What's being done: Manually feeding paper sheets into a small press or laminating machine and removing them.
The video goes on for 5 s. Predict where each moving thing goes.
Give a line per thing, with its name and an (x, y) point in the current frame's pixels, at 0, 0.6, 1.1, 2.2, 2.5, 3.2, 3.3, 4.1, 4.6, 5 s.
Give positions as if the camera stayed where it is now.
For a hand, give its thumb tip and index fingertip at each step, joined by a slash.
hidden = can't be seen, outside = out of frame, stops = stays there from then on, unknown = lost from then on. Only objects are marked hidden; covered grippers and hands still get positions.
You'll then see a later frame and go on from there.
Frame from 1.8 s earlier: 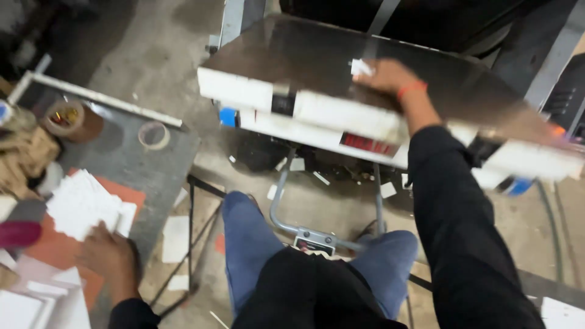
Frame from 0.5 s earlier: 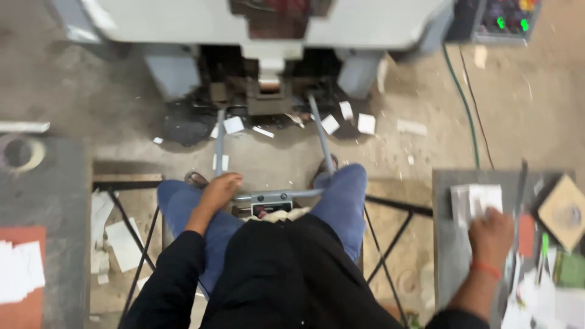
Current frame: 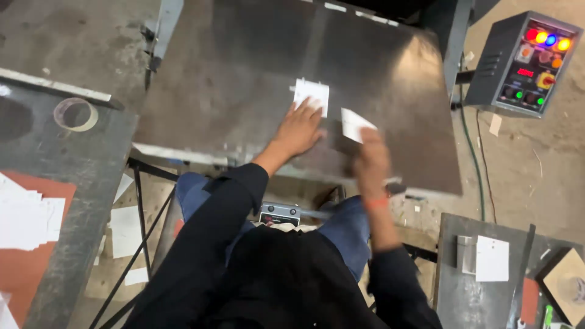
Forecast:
small white paper card: (312, 97) (44, 185) (48, 223) (48, 223) (48, 223) hidden hidden hidden hidden hidden
small white paper card: (357, 126) (309, 75) hidden hidden (319, 80) (53, 206) (58, 217) (49, 216) stops
small white paper card: (493, 259) (493, 259) (493, 259) (522, 254) (426, 150) (316, 54) (310, 11) hidden hidden (314, 78)
small white paper card: hidden hidden hidden hidden (493, 227) (493, 227) (493, 227) (493, 227) (502, 227) (407, 117)
left hand: (327, 130)/(328, 115) (57, 215)/(55, 199) (121, 211)/(114, 194) (278, 189)/(281, 187) (332, 131)/(333, 126) (44, 223)/(34, 209) (52, 234)/(38, 225) (261, 212)/(261, 204) (258, 176)/(260, 174) (327, 115)/(327, 102)
right hand: (367, 153)/(362, 131) (301, 86)/(308, 77) (317, 139)/(318, 135) (517, 282)/(515, 273) (427, 178)/(432, 162) (305, 71)/(319, 66) (306, 21)/(318, 11) (468, 247)/(489, 264) (469, 248)/(472, 246) (406, 148)/(404, 130)

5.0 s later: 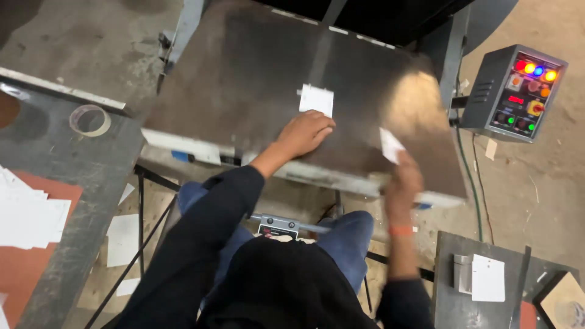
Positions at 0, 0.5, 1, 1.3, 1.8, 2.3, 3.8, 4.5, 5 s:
small white paper card: (317, 101) (190, 171) (65, 204) (67, 205) (67, 205) (67, 205) hidden hidden hidden
small white paper card: (392, 146) (310, 109) hidden hidden hidden hidden (77, 202) stops
small white paper card: (488, 278) (488, 278) (488, 278) (488, 278) (488, 278) hidden hidden hidden (340, 81)
small white paper card: hidden hidden hidden hidden hidden (507, 282) (507, 282) (510, 285) (477, 172)
left hand: (328, 137)/(328, 125) (182, 191)/(188, 179) (81, 218)/(65, 208) (217, 191)/(218, 182) (257, 216)/(254, 210) (294, 190)/(299, 185) (225, 203)/(226, 196) (270, 200)/(270, 195) (341, 159)/(346, 157)
right hand: (404, 175)/(402, 156) (318, 130)/(309, 115) (348, 19)/(354, 8) (393, 187)/(394, 183) (489, 312)/(486, 299) unknown

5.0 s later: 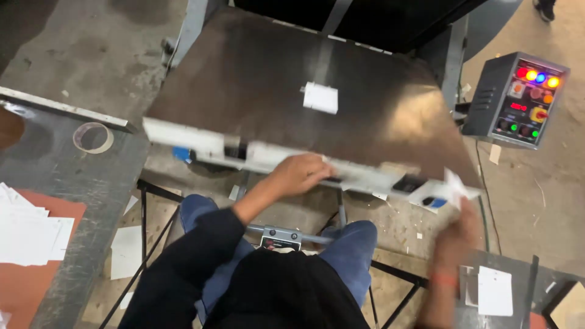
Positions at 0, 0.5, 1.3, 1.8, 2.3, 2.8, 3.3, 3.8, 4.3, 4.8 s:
small white paper card: (321, 98) (242, 184) (58, 220) (58, 220) (58, 220) (58, 220) hidden hidden hidden hidden
small white paper card: (456, 188) (306, 124) hidden hidden hidden (311, 137) (43, 192) (62, 220) stops
small white paper card: (495, 291) (495, 291) (495, 291) (495, 291) (408, 209) (333, 140) (316, 95) hidden hidden hidden
left hand: (325, 175)/(330, 172) (235, 207)/(244, 191) (156, 214)/(157, 211) (258, 221)/(257, 213) (276, 200)/(278, 197) (321, 176)/(318, 144) (70, 218)/(61, 204) (159, 216)/(157, 203) (260, 228)/(259, 219) (289, 195)/(292, 191)
right hand: (452, 217)/(454, 201) (313, 144)/(306, 132) (395, 185)/(394, 177) (476, 310)/(475, 301) unknown

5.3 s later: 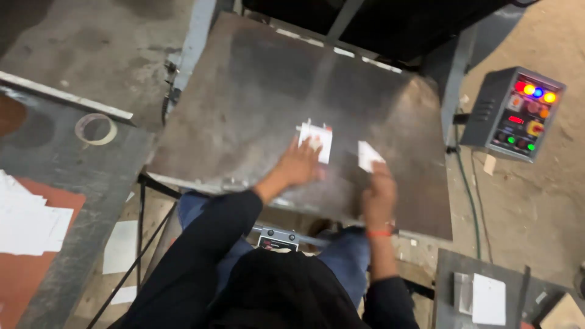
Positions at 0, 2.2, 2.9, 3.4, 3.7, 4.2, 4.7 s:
small white paper card: (315, 143) (50, 245) (50, 245) hidden hidden hidden hidden
small white paper card: (370, 156) (329, 50) (201, 193) (62, 228) (67, 222) stops
small white paper card: (489, 299) hidden (308, 130) hidden hidden hidden (338, 41)
small white paper card: hidden (500, 282) (500, 282) (500, 282) (500, 282) (500, 282) (529, 282)
left hand: (322, 177)/(321, 145) (335, 162)/(335, 160) (197, 211)/(205, 195) (64, 236)/(37, 226) (221, 223)/(223, 209) (259, 228)/(257, 222) (321, 181)/(325, 177)

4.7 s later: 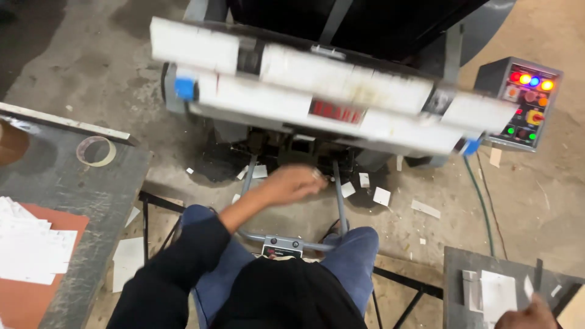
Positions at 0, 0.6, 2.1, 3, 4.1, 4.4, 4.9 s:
small white paper card: (328, 52) (268, 199) (92, 235) (92, 235) (92, 235) hidden hidden
small white paper card: (528, 289) (315, 149) hidden (313, 152) (187, 197) (54, 243) (70, 242)
small white paper card: (498, 294) (498, 294) (498, 294) (545, 270) (533, 211) (342, 155) (296, 137)
left hand: (317, 189)/(321, 184) (260, 218)/(271, 198) (274, 241)/(273, 235) (283, 232)/(277, 229) (187, 212)/(194, 201) (51, 255)/(33, 251) (294, 250)/(295, 241)
right hand: (508, 315)/(509, 304) (322, 164)/(315, 152) outside (495, 304)/(526, 304) (515, 280)/(510, 270) (349, 187)/(344, 172) (312, 164)/(303, 151)

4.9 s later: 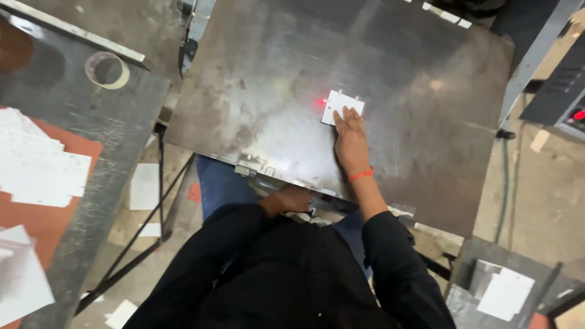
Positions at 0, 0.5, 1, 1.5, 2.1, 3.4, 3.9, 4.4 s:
small white paper card: (343, 109) (344, 104) (337, 112) hidden hidden (327, 136) (56, 202) (76, 190)
small white paper card: (502, 298) (502, 298) (502, 298) (502, 298) (520, 304) (349, 129) (348, 47) hidden
left hand: (308, 211)/(310, 201) (307, 205)/(310, 193) (307, 213)/(305, 203) (288, 192)/(281, 198) (289, 203)/(286, 200) (331, 187)/(336, 149) (45, 215)/(38, 204) (206, 182)/(204, 172)
right hand: (344, 128)/(336, 112) (334, 124)/(339, 107) (336, 109)/(345, 88) (340, 218)/(338, 210) (493, 298)/(509, 315) (356, 149)/(355, 131) (342, 65)/(351, 51) (441, 218)/(441, 213)

